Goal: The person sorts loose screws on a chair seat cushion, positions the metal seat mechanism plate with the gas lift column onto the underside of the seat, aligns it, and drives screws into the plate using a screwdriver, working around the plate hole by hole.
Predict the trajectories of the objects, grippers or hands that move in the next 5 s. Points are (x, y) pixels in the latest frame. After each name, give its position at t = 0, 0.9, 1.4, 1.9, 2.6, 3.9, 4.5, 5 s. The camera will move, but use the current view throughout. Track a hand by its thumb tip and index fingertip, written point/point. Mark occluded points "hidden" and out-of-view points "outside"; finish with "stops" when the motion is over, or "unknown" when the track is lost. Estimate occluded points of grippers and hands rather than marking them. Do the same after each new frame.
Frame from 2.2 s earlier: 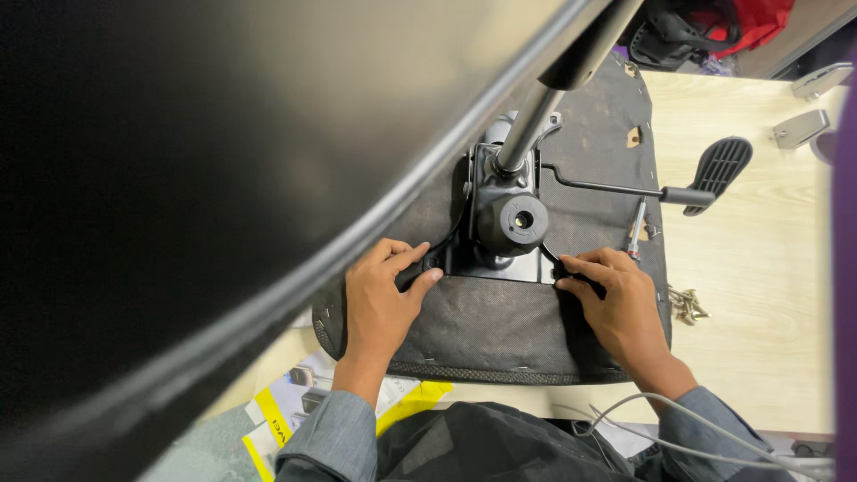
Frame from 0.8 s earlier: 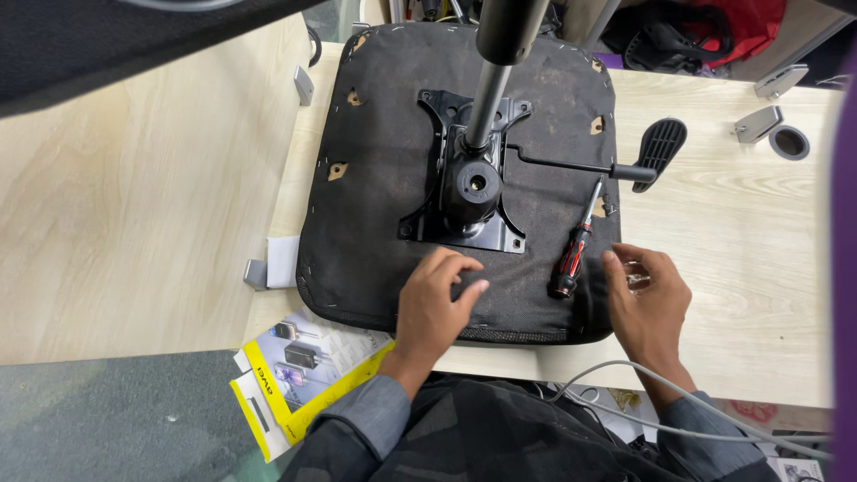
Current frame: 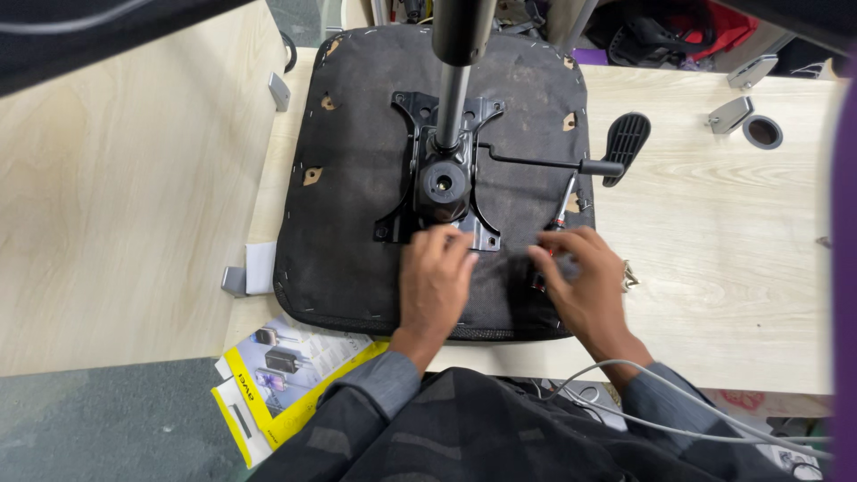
metal screw: hidden hidden hidden hidden hidden (608, 271) (573, 242) (502, 244)
left hand: (479, 259)/(470, 234) (434, 247)/(383, 219) (419, 264)/(400, 243) (414, 276)/(408, 259) (429, 263)/(431, 256) (495, 274)/(492, 273) (515, 272)/(507, 254) (511, 251)/(505, 240)
right hand: (529, 253)/(540, 237) (500, 247)/(504, 227) (547, 257)/(559, 238) (569, 253)/(577, 246) (593, 266)/(605, 250) (620, 274)/(613, 267) (590, 251)/(589, 240) (513, 254)/(516, 245)

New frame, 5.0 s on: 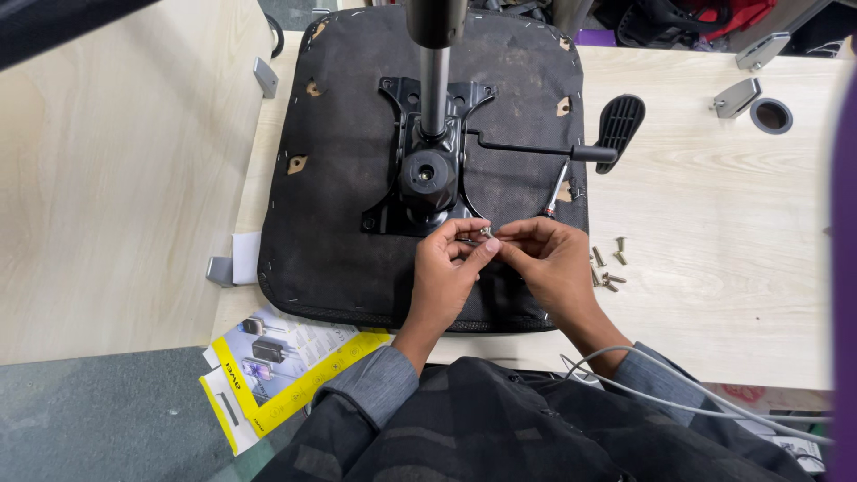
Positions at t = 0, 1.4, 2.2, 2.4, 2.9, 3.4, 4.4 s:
red and black screwdriver: (552, 206) (544, 230) (550, 169) (536, 177) (522, 181) stops
right hand: (497, 243)/(501, 234) (543, 269)/(513, 251) (567, 169)/(569, 137) (550, 174)/(554, 143) (532, 180)/(536, 149) (530, 179)/(536, 145) (526, 183)/(536, 158)

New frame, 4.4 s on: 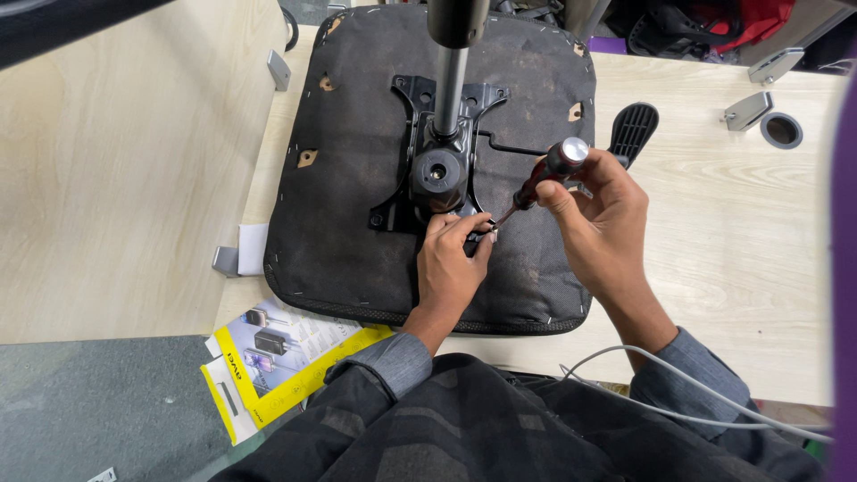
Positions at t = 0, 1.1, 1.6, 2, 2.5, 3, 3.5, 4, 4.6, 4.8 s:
red and black screwdriver: (538, 181) (522, 188) (515, 187) (508, 187) (509, 177) (506, 177) (514, 186) (501, 186) (496, 172) (505, 180)
metal screw: (493, 229) (483, 234) stops
left hand: (491, 238)/(489, 219) (473, 252)/(463, 237) (472, 252)/(461, 242) (472, 251)/(462, 242) (474, 249)/(479, 229) (471, 251)/(479, 231) (473, 250)/(467, 224) stops
right hand: (540, 184)/(550, 160) (537, 178)/(537, 142) (531, 176)/(520, 139) (516, 176)/(511, 134) (509, 156)/(521, 124) (519, 166)/(512, 122) (522, 174)/(525, 140) (502, 184)/(494, 132) (502, 155)/(501, 111) (504, 151)/(520, 124)

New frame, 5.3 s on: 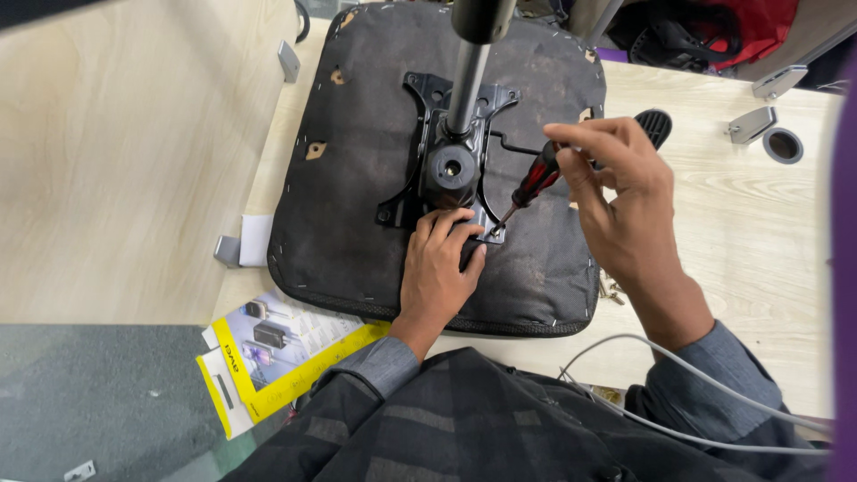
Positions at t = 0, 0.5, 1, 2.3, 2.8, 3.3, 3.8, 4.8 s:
right hand: (561, 153)/(550, 132) (537, 179)/(536, 135) (563, 172)/(548, 135) (553, 178)/(557, 152) (552, 185)/(552, 152) (552, 183)/(556, 143) (551, 179)/(563, 156) (533, 184)/(571, 158)

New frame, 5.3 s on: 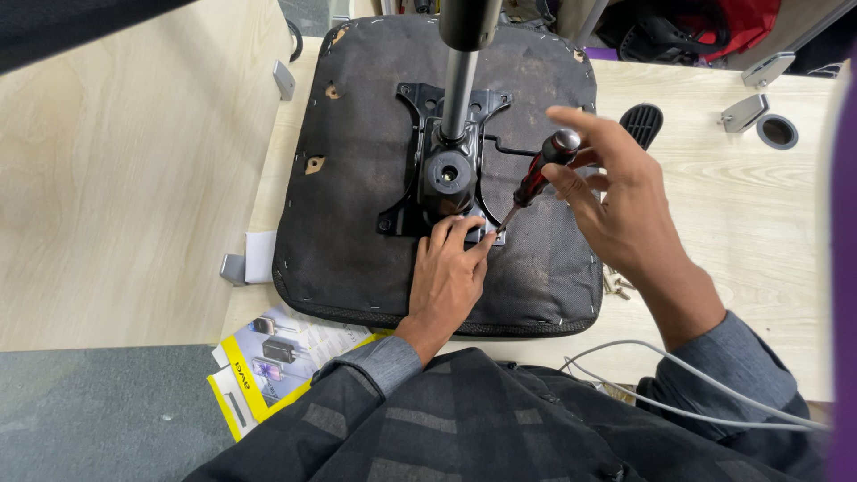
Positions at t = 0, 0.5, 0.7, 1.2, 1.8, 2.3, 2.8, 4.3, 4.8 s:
red and black screwdriver: (534, 179) (532, 191) (532, 202) (536, 202) (528, 198) (522, 197) stops
left hand: (485, 259)/(492, 238) (486, 256)/(492, 238) (486, 249)/(495, 234) (497, 243)/(490, 237) stops
right hand: (549, 173)/(553, 121) (540, 188)/(544, 155) (543, 198)/(541, 168) (544, 203)/(553, 171) (548, 201)/(537, 165) (544, 204)/(538, 144) (542, 194)/(538, 157) (541, 190)/(543, 152) (531, 201)/(518, 171)

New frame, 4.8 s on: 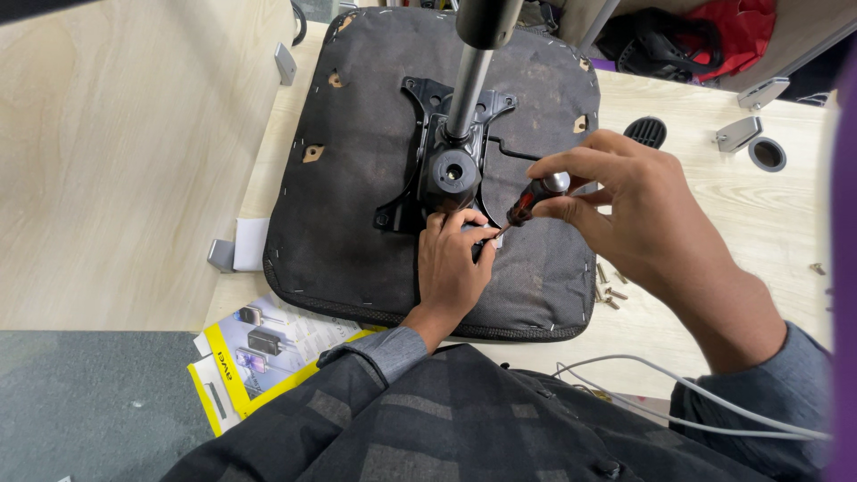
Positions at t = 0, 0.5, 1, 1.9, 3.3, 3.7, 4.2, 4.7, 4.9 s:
right hand: (542, 209)/(531, 178) (566, 201)/(538, 187) (531, 205)/(520, 171) (531, 213)/(533, 184) (544, 207)/(563, 166) (551, 207)/(546, 180) (553, 217)/(553, 187) (554, 185)/(543, 151) (542, 194)/(548, 155)

